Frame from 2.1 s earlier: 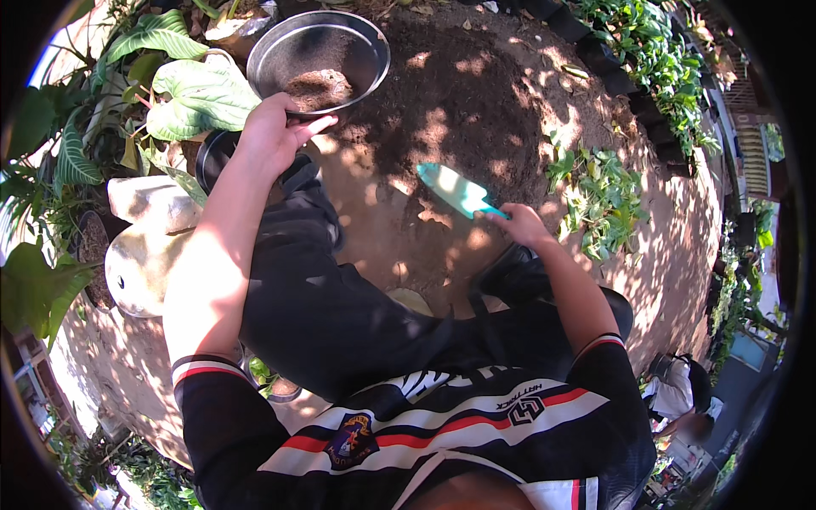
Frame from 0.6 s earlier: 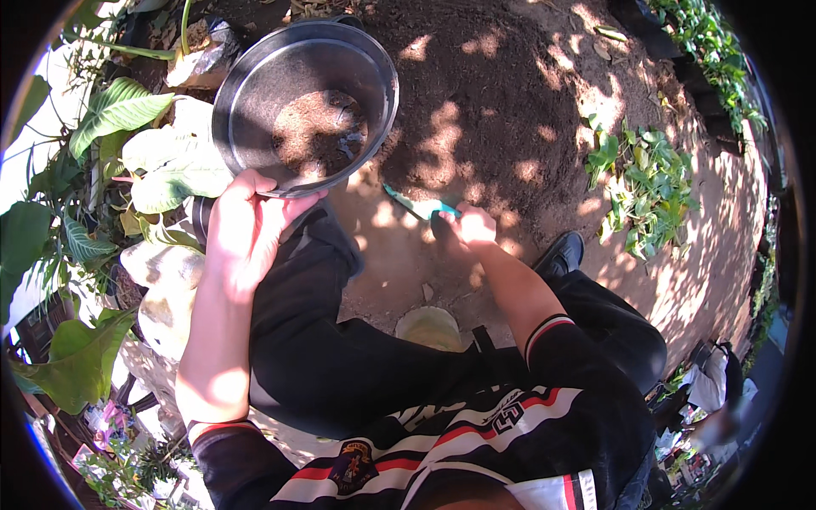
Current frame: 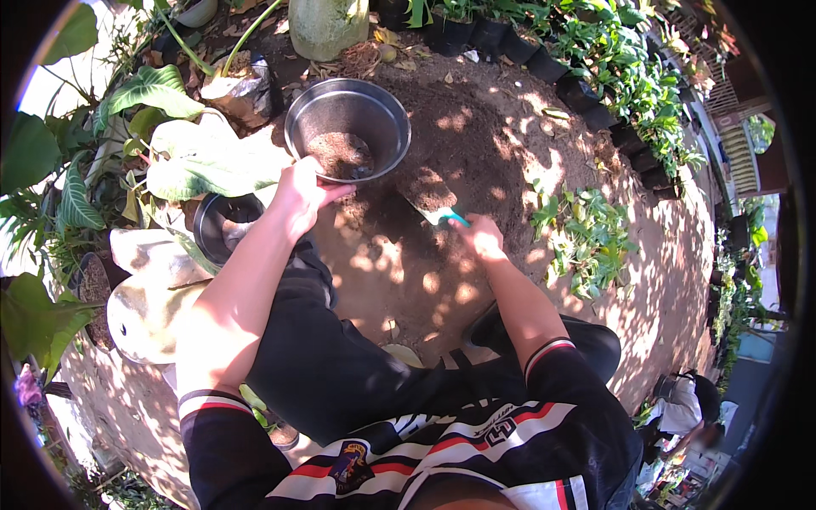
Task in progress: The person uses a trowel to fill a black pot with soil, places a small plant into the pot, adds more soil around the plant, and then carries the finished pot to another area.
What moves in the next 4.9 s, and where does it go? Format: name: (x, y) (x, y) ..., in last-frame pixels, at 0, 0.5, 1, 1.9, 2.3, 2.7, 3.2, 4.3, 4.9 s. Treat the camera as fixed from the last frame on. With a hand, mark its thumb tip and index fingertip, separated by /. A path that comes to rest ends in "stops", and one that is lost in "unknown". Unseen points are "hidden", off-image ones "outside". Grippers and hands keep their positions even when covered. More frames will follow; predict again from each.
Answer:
black pot with soil: (347, 131) (377, 154) (359, 151) (274, 128) (280, 111) (275, 112) (298, 114) (399, 177) (385, 266)
teal garden trowel: (436, 209) (507, 155) (449, 123) (330, 241) (329, 222) (335, 202) (387, 173) (442, 146) (475, 198)
left hand: (322, 164)/(337, 159) (356, 171)/(356, 171) (331, 172)/(341, 166) (248, 175)/(264, 171) (244, 166)/(263, 158) (243, 168)/(258, 158) (284, 165)/(298, 159) (367, 185)/(356, 176) (352, 259)/(353, 244)
right hand: (453, 221)/(468, 222) (540, 164)/(558, 158) (500, 146)/(526, 137) (350, 259)/(358, 266) (344, 243)/(350, 248) (346, 224)/(354, 231) (396, 199)/(404, 210) (501, 162)/(516, 162) (515, 224)/(529, 223)

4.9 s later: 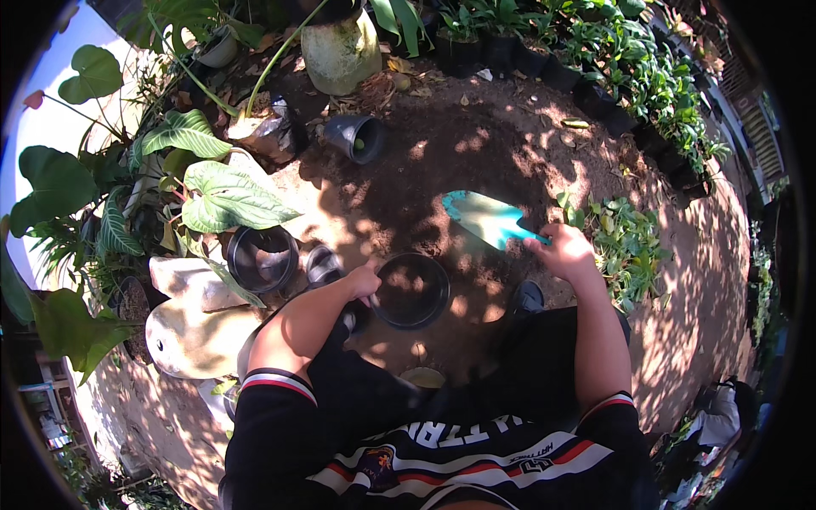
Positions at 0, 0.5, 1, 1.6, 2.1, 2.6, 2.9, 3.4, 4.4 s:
black pot with soil: (411, 291) (398, 292) (398, 292) (398, 292) (398, 292) (402, 291) (404, 295) (361, 237) (332, 241)
teal garden trowel: (491, 221) (463, 254) (469, 251) (466, 252) (458, 263) (462, 239) (469, 241) (474, 220) (342, 179)
small dark pot with green fruit: (354, 138) (354, 138) (355, 127) (323, 111) (337, 123) stops
left hand: (379, 285)/(381, 270) (350, 178)/(329, 171) (346, 144)/(333, 146) (314, 133)/(326, 141) (328, 141)/(340, 150) (385, 269)/(379, 264) (375, 284)/(389, 268) (323, 258)/(333, 235) (295, 263)/(305, 230)
right hand: (530, 243)/(547, 241) (509, 273)/(525, 269) (512, 268)/(527, 263) (508, 266)/(519, 260) (505, 275)/(517, 268) (502, 262)/(517, 258) (502, 261)/(517, 261) (490, 252)/(500, 267) (351, 183)/(348, 195)

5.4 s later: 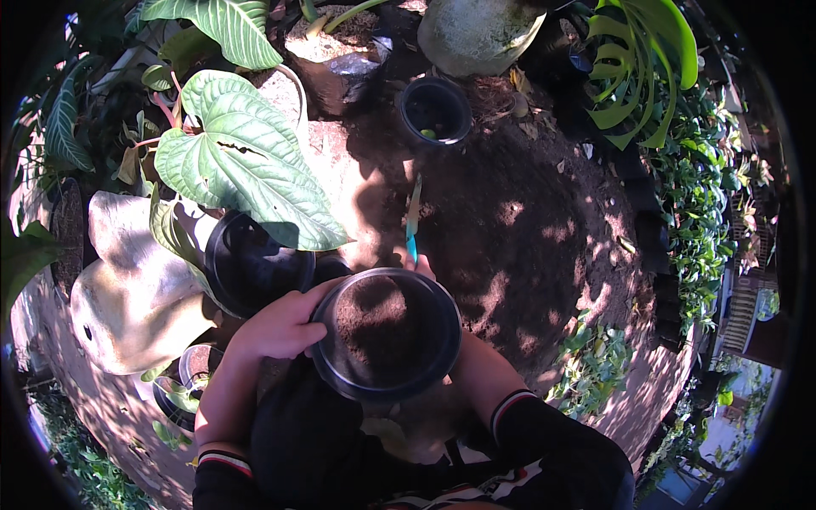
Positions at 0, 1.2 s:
right hand: (414, 253)/(410, 264) (398, 238)/(407, 243)

